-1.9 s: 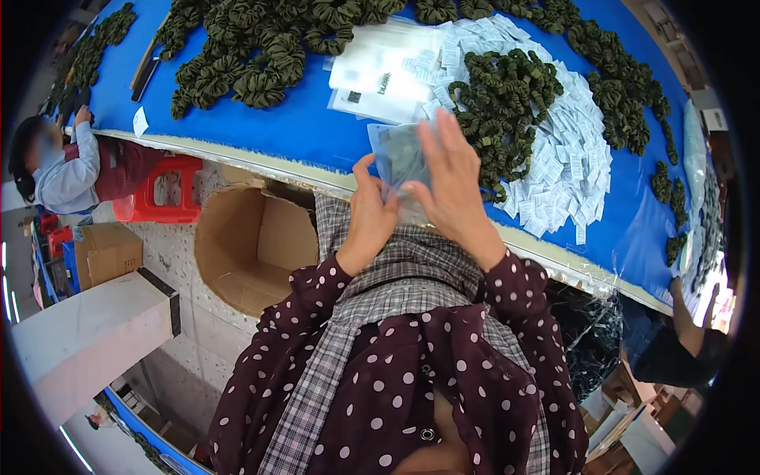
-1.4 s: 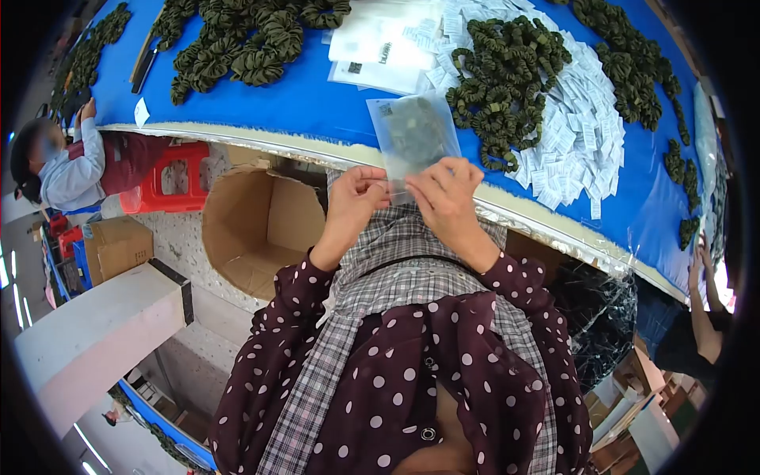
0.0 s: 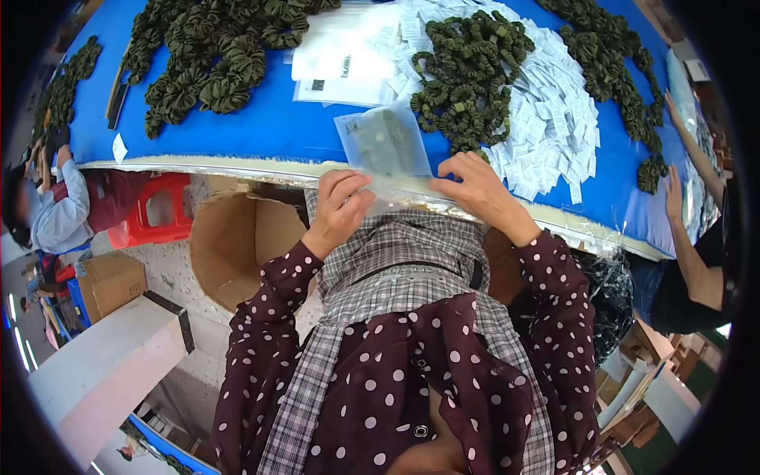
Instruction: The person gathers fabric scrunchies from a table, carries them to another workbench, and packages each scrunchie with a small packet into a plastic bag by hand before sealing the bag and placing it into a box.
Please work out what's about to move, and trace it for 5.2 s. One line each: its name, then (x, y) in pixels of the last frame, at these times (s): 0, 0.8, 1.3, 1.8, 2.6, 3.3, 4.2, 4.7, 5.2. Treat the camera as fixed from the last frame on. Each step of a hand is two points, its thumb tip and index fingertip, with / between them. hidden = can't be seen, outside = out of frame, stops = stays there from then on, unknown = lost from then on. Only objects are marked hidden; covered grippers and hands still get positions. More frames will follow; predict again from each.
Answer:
clear plastic bag with green scrunchie: (384, 151) (387, 152) (391, 158) (389, 151) (366, 144) (275, 205) (263, 254) stops
thin green scrunchie: hidden hidden hidden hidden hidden (473, 152) (466, 151) (431, 137) (396, 134)
small white packet: hidden hidden hidden hidden hidden hidden (516, 132) (438, 139) (400, 126)
left hand: (361, 195)/(368, 194) (346, 174)/(345, 179) (350, 173)/(342, 172) (391, 183)/(383, 133) (323, 144)/(352, 132) (282, 213)/(277, 184) (456, 150)/(455, 134) (423, 140)/(421, 125) (252, 46)/(227, 42)
right hand: (444, 188)/(436, 181) (421, 167)/(428, 169) (418, 172)/(421, 167) (405, 178)/(398, 144) (401, 157)/(393, 142) (436, 188)/(434, 175) (514, 138)/(515, 130) (441, 141)/(443, 136) (402, 127)/(394, 113)

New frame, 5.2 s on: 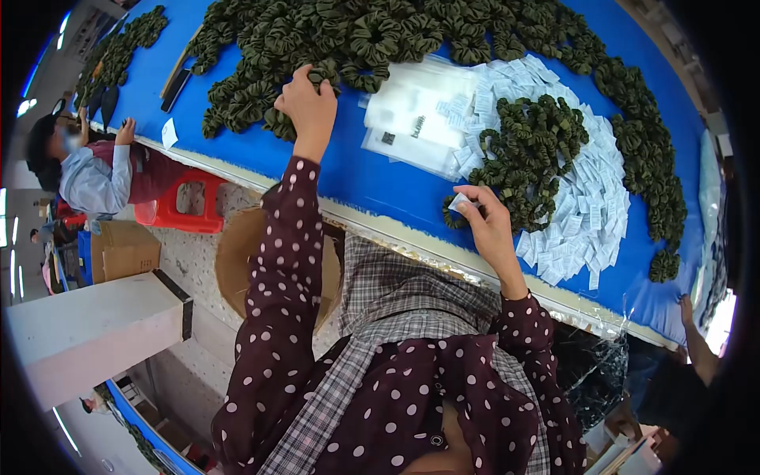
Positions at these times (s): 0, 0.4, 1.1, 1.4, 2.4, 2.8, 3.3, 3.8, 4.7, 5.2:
clear plastic bag: hidden (415, 132) (406, 198) (397, 187) (418, 167) (416, 181) (427, 202) (432, 217) (440, 225) (450, 228)
large green scrunchie: (318, 81) (429, 208) (477, 212) (453, 209) (443, 219) (440, 208) (429, 204) (431, 212) (442, 217) (449, 220)
thin green scrunchie: (456, 211) (441, 215) hidden hidden hidden hidden hidden hidden hidden hidden
small white packet: (460, 202) (436, 203) (491, 199) (462, 197) (454, 196) (444, 183) (428, 178) (434, 186) (445, 200) (454, 211)
left hand: (333, 82)/(308, 70) (414, 202)/(422, 188) (416, 231)/(428, 213) (422, 206)/(420, 198) (415, 223)/(409, 195) (414, 223)/(402, 188) (420, 239)/(404, 205) (421, 249)/(402, 217) (410, 252)/(410, 247) (409, 265)/(418, 257)
right hand: (462, 204)/(457, 189) (443, 202)/(443, 185) (485, 201)/(486, 188) (460, 202)/(464, 191) (450, 202)/(466, 174) (449, 207)/(466, 178) (452, 207)/(469, 185) (434, 242)/(446, 197) (459, 276)/(461, 275) (587, 323)/(587, 319)

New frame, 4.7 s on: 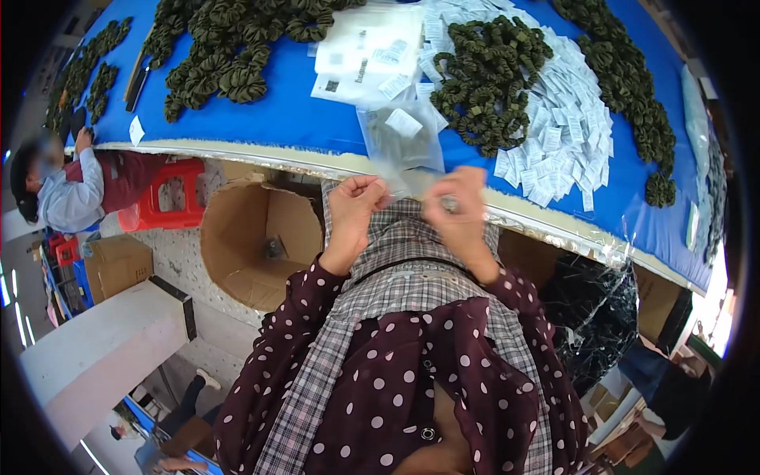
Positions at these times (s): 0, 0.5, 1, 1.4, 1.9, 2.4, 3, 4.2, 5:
clear plastic bag: (401, 145) (409, 152) (407, 124) (404, 153) (409, 158) (409, 158) (370, 154) hidden (304, 237)
large green scrunchie: (404, 140) (413, 144) (411, 117) (403, 148) (405, 149) (407, 150) (369, 143) hidden hidden
large green scrunchie: hidden hidden hidden hidden hidden hidden hidden (250, 68) (238, 83)
thin green scrunchie: hidden hidden hidden hidden hidden hidden hidden (444, 83) (418, 126)
small white packet: (404, 122) (417, 134) (412, 132) (408, 131) (411, 141) (411, 141) (388, 142) hidden hidden
small white packet: hidden hidden hidden hidden hidden hidden hidden (481, 101) (423, 109)
left hand: (378, 184)/(378, 180) (380, 199)/(387, 188) (375, 129)/(372, 128) (374, 180)/(371, 179) (373, 177)/(370, 181) (390, 174)/(370, 151) (374, 169)/(339, 126) (435, 93)/(434, 84) (253, 79)/(238, 65)
right hand: (434, 200)/(434, 196) (589, 244)/(588, 240) (462, 140)/(462, 132) (453, 169)/(455, 170) (446, 168)/(451, 172) (442, 176)/(446, 152) (426, 181)/(430, 148) (482, 103)/(486, 98) (421, 109)/(419, 97)

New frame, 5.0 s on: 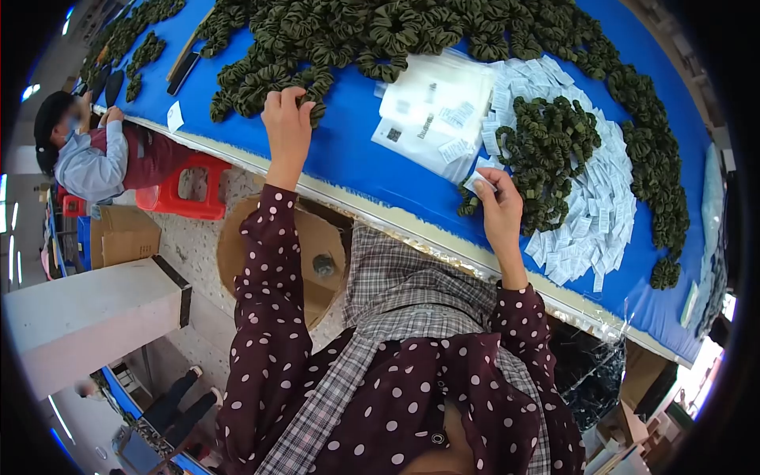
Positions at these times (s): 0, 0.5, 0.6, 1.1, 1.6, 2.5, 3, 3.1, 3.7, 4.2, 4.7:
clear plastic bag: (425, 128) (425, 128) (425, 128) (424, 116) (411, 163) (410, 162) (442, 162) (437, 168) (439, 185) (446, 201) (450, 199)
large green scrunchie: (303, 109) (407, 198) (423, 212) (449, 134) (509, 168) (461, 200) (465, 204) (466, 203) (448, 195) (458, 209) (460, 213)
thin green scrunchie: (470, 198) (412, 204) hidden hidden hidden hidden hidden hidden hidden hidden hidden
small white packet: (479, 183) (417, 195) (432, 207) (452, 129) (512, 162) (460, 198) (472, 190) (474, 186) (451, 173) (456, 181) (462, 190)
left hand: (317, 106)/(304, 88) (396, 182)/(394, 182) (410, 195)/(414, 196) (428, 152)/(427, 129) (417, 188)/(420, 164) (431, 183)/(431, 179) (436, 222)/(428, 193) (442, 225)/(431, 190) (430, 233)/(417, 200) (435, 241)/(421, 211) (427, 243)/(428, 238)
right hand: (477, 183)/(478, 170) (420, 197)/(419, 184) (429, 201)/(428, 190) (447, 129)/(451, 113) (505, 162)/(515, 146) (456, 192)/(470, 164) (466, 191)/(489, 167) (467, 190)/(491, 168) (463, 211)/(490, 181) (470, 232)/(473, 210) (439, 254)/(439, 248)

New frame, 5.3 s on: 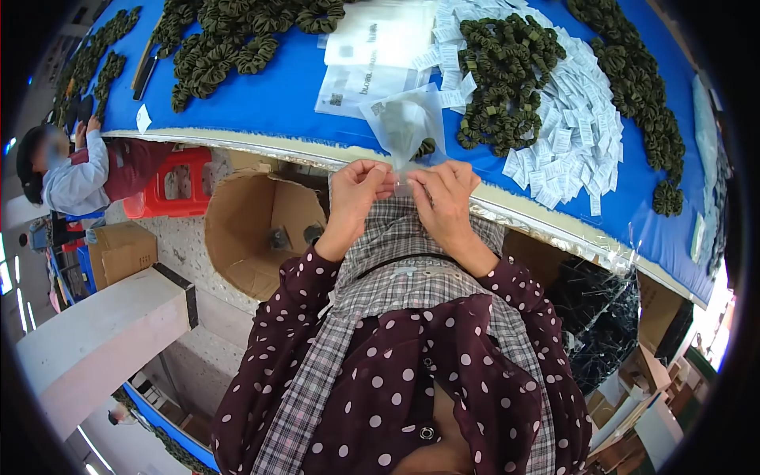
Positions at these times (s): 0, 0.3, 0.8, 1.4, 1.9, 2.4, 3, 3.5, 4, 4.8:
clear plastic bag: (406, 128) (407, 130) (418, 148) (421, 148) (427, 85) (420, 156) (420, 166) (423, 167) (423, 162) (335, 171)
large green scrunchie: (408, 131) (407, 131) (416, 143) (419, 139) (427, 82) (417, 151) (417, 160) (422, 162) (425, 161) (333, 170)
small white packet: (412, 113) (411, 114) (427, 131) (432, 126) (427, 129) (423, 133) (425, 154) (430, 160) (432, 157) hidden
left hand: (385, 168)/(388, 169) (387, 168)/(390, 169) (381, 180)/(383, 172) (386, 174)/(391, 169) (382, 73)/(377, 68) (383, 169)/(379, 169) (385, 182)/(381, 186) (390, 178)/(383, 171) (439, 203)/(425, 160) (315, 171)/(299, 139)
right hand: (411, 184)/(410, 178) (402, 185)/(398, 183) (628, 295)/(626, 296) (462, 175)/(441, 168) (475, 86)/(475, 80) (469, 174)/(473, 167) (467, 178)/(471, 179) (457, 180)/(464, 177) (446, 193)/(458, 168) (391, 175)/(390, 149)

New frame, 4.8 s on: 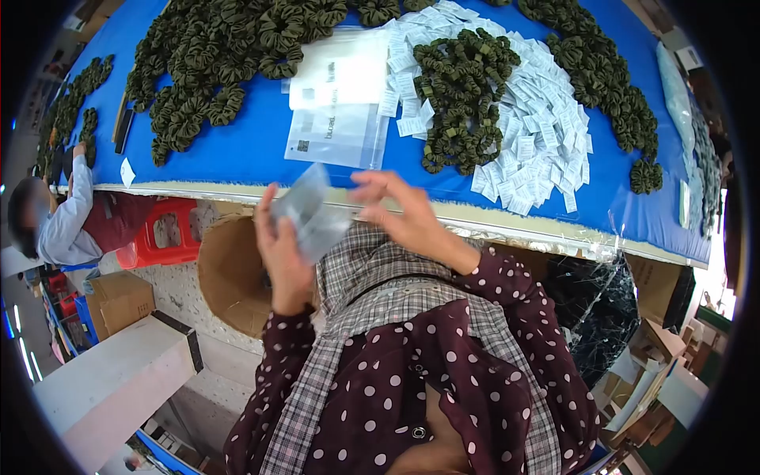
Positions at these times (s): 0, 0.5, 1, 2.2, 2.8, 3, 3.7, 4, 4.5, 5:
clear plastic bag: (311, 214) (301, 265) stops
clear plastic bag: (341, 77) (341, 77) (341, 77) (337, 162) (339, 134) (340, 128) (362, 113) (369, 121) (363, 137) (391, 174)
large green scrunchie: (226, 104) (226, 104) (218, 98) (392, 144) (378, 159) (375, 155) (393, 160) (394, 163) (388, 160) (385, 164)
thin green scrunchie: hidden hidden (444, 142) (404, 149) hidden hidden hidden hidden hidden hidden
small white packet: hidden (461, 110) (447, 139) (406, 140) (383, 160) (375, 151) (402, 154) (405, 150) hidden hidden
left hand: (291, 217)/(273, 188) (250, 168)/(240, 151) (225, 107)/(210, 98) (358, 162)/(359, 150) (357, 153)/(354, 151) (359, 162)/(357, 157) (371, 170)/(344, 136) (364, 178)/(355, 159) (363, 180)/(360, 172) (369, 213)/(355, 185)
right hand: (361, 213)/(356, 189) (457, 120)/(461, 114) (453, 140)/(454, 133) (407, 143)/(413, 122) (389, 155)/(387, 130) (380, 152)/(378, 119) (399, 161)/(410, 128) (403, 159)/(416, 128) (390, 171)/(407, 137) (420, 181)/(430, 152)

